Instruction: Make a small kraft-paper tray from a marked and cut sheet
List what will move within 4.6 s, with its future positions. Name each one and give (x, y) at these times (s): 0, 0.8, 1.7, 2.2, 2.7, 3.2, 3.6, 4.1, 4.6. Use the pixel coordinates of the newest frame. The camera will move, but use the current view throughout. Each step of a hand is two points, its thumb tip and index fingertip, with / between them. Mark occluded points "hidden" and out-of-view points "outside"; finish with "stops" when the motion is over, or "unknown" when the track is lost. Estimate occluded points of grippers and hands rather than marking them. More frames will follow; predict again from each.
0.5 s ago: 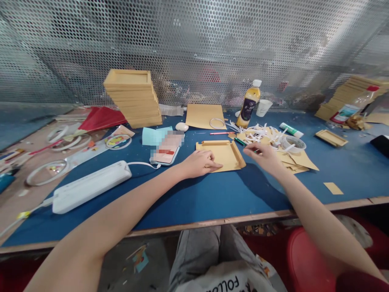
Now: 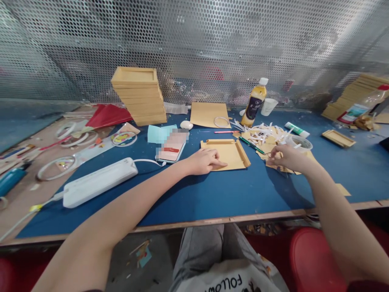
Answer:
clear plastic set square: hidden (228, 186) (224, 189) (223, 190) (235, 188) (241, 182) (243, 185) (258, 184) (273, 172)
left hand: (214, 164)/(227, 166) (215, 167)/(223, 168) (214, 167)/(219, 169) (214, 167)/(222, 168) (213, 165)/(227, 167) (214, 165)/(226, 166) (214, 165)/(227, 167) (215, 169)/(225, 166) (216, 169)/(223, 163)
right hand: (268, 162)/(272, 159) (217, 175)/(224, 179) (215, 176)/(219, 178) (214, 174)/(219, 178) (228, 172)/(232, 176) (234, 163)/(238, 171) (236, 170)/(242, 176) (250, 169)/(255, 175) (263, 164)/(267, 165)

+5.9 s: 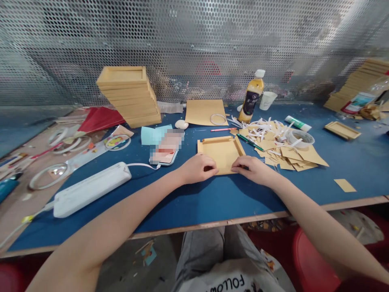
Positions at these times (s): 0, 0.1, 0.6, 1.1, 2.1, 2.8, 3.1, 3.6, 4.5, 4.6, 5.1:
clear plastic set square: hidden hidden hidden hidden hidden (271, 171) (250, 184) (221, 194) (238, 194) (240, 194) (235, 187)
left hand: (219, 170)/(213, 175) (218, 168)/(212, 173) (218, 169)/(211, 172) (218, 170)/(211, 172) (218, 172)/(226, 171) (216, 171)/(226, 171) (215, 171)/(225, 172) (213, 171)/(213, 174) (214, 170)/(225, 172) stops
right hand: (233, 169)/(233, 172) (232, 168)/(233, 171) (231, 166)/(231, 170) (230, 168)/(233, 170) (235, 166)/(235, 166) (262, 164)/(266, 161) (239, 170)/(241, 168) (213, 176)/(218, 174) (231, 176)/(235, 170) (233, 175)/(238, 170) (230, 171)/(235, 169)

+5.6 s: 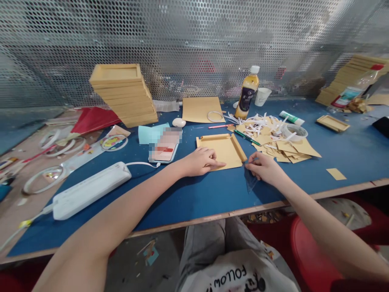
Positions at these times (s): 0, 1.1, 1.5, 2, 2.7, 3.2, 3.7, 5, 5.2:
clear plastic set square: (252, 178) (269, 163) (269, 163) (269, 163) (269, 163) (269, 163) hidden (269, 158) (267, 168)
left hand: (214, 166)/(225, 166) (222, 176)/(216, 174) (221, 173)/(215, 173) (219, 170)/(212, 173) (219, 171)/(209, 172) (218, 172)/(207, 172) (219, 172)/(209, 172) (212, 170)/(228, 172) (212, 170)/(227, 171)
right hand: (244, 165)/(249, 163) (232, 174)/(230, 174) (230, 171)/(231, 175) (229, 170)/(231, 171) (240, 167)/(241, 170) (236, 169)/(240, 171) (238, 166)/(242, 168) (259, 159)/(267, 159) (260, 157)/(261, 156)

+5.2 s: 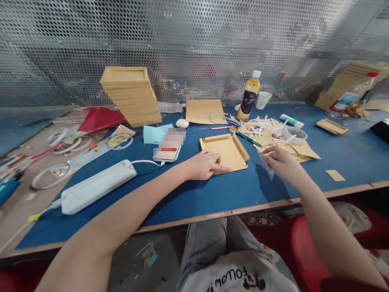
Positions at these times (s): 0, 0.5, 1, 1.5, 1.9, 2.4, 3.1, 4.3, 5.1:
clear plastic set square: (269, 168) (233, 190) (231, 190) (250, 186) (264, 182) (268, 159) hidden hidden hidden
left hand: (215, 169)/(230, 171) (215, 170)/(219, 174) (215, 170)/(220, 173) (215, 169)/(230, 171) (216, 169)/(230, 170) (224, 174)/(219, 171) (221, 165)/(225, 164) (223, 163)/(224, 157) (218, 160)/(221, 160)
right hand: (262, 157)/(263, 157) (223, 176)/(225, 176) (221, 175)/(226, 177) (240, 171)/(246, 174) (253, 169)/(258, 171) (257, 152)/(255, 147) (235, 163)/(232, 160) (232, 159)/(227, 159) (233, 161)/(230, 161)

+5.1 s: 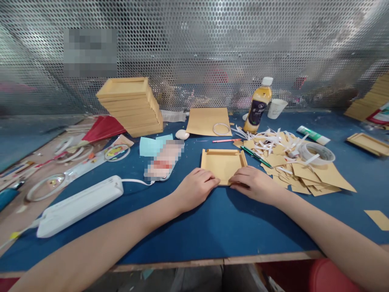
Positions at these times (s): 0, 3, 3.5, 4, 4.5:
thin roll of double-sided tape: (222, 129) (224, 129) (227, 177) (226, 183) (226, 190)
left hand: (215, 183)/(219, 182) outside (212, 179)/(218, 179) (220, 195)/(222, 203) (224, 203)/(222, 211)
right hand: (232, 186)/(229, 184) (229, 136)/(227, 138) (239, 179)/(237, 179) (237, 174)/(230, 173) (233, 189)/(221, 179)

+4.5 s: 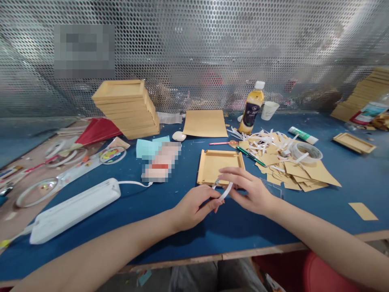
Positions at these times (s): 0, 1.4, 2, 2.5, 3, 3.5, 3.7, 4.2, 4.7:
thin roll of double-sided tape: (223, 189) (217, 179) (213, 181) (213, 181) (213, 182) (197, 158) (199, 162) stops
short strip of white tape: hidden hidden hidden hidden (221, 189) (222, 182) (222, 181) (220, 182) (219, 190)
left hand: (222, 200)/(220, 209) (218, 195)/(220, 199) (221, 197)/(221, 198) (219, 192)/(219, 197) (214, 184)/(215, 196) (200, 170)/(204, 171) (203, 169)/(206, 166) (216, 183)/(215, 188) (219, 188)/(218, 193)
right hand: (229, 187)/(218, 178) (229, 188)/(225, 170) (226, 189)/(230, 184) (230, 183)/(229, 183) (233, 194)/(227, 195) (230, 181)/(233, 181) (230, 178)/(230, 178) (228, 175)/(225, 177) (222, 189)/(223, 191)

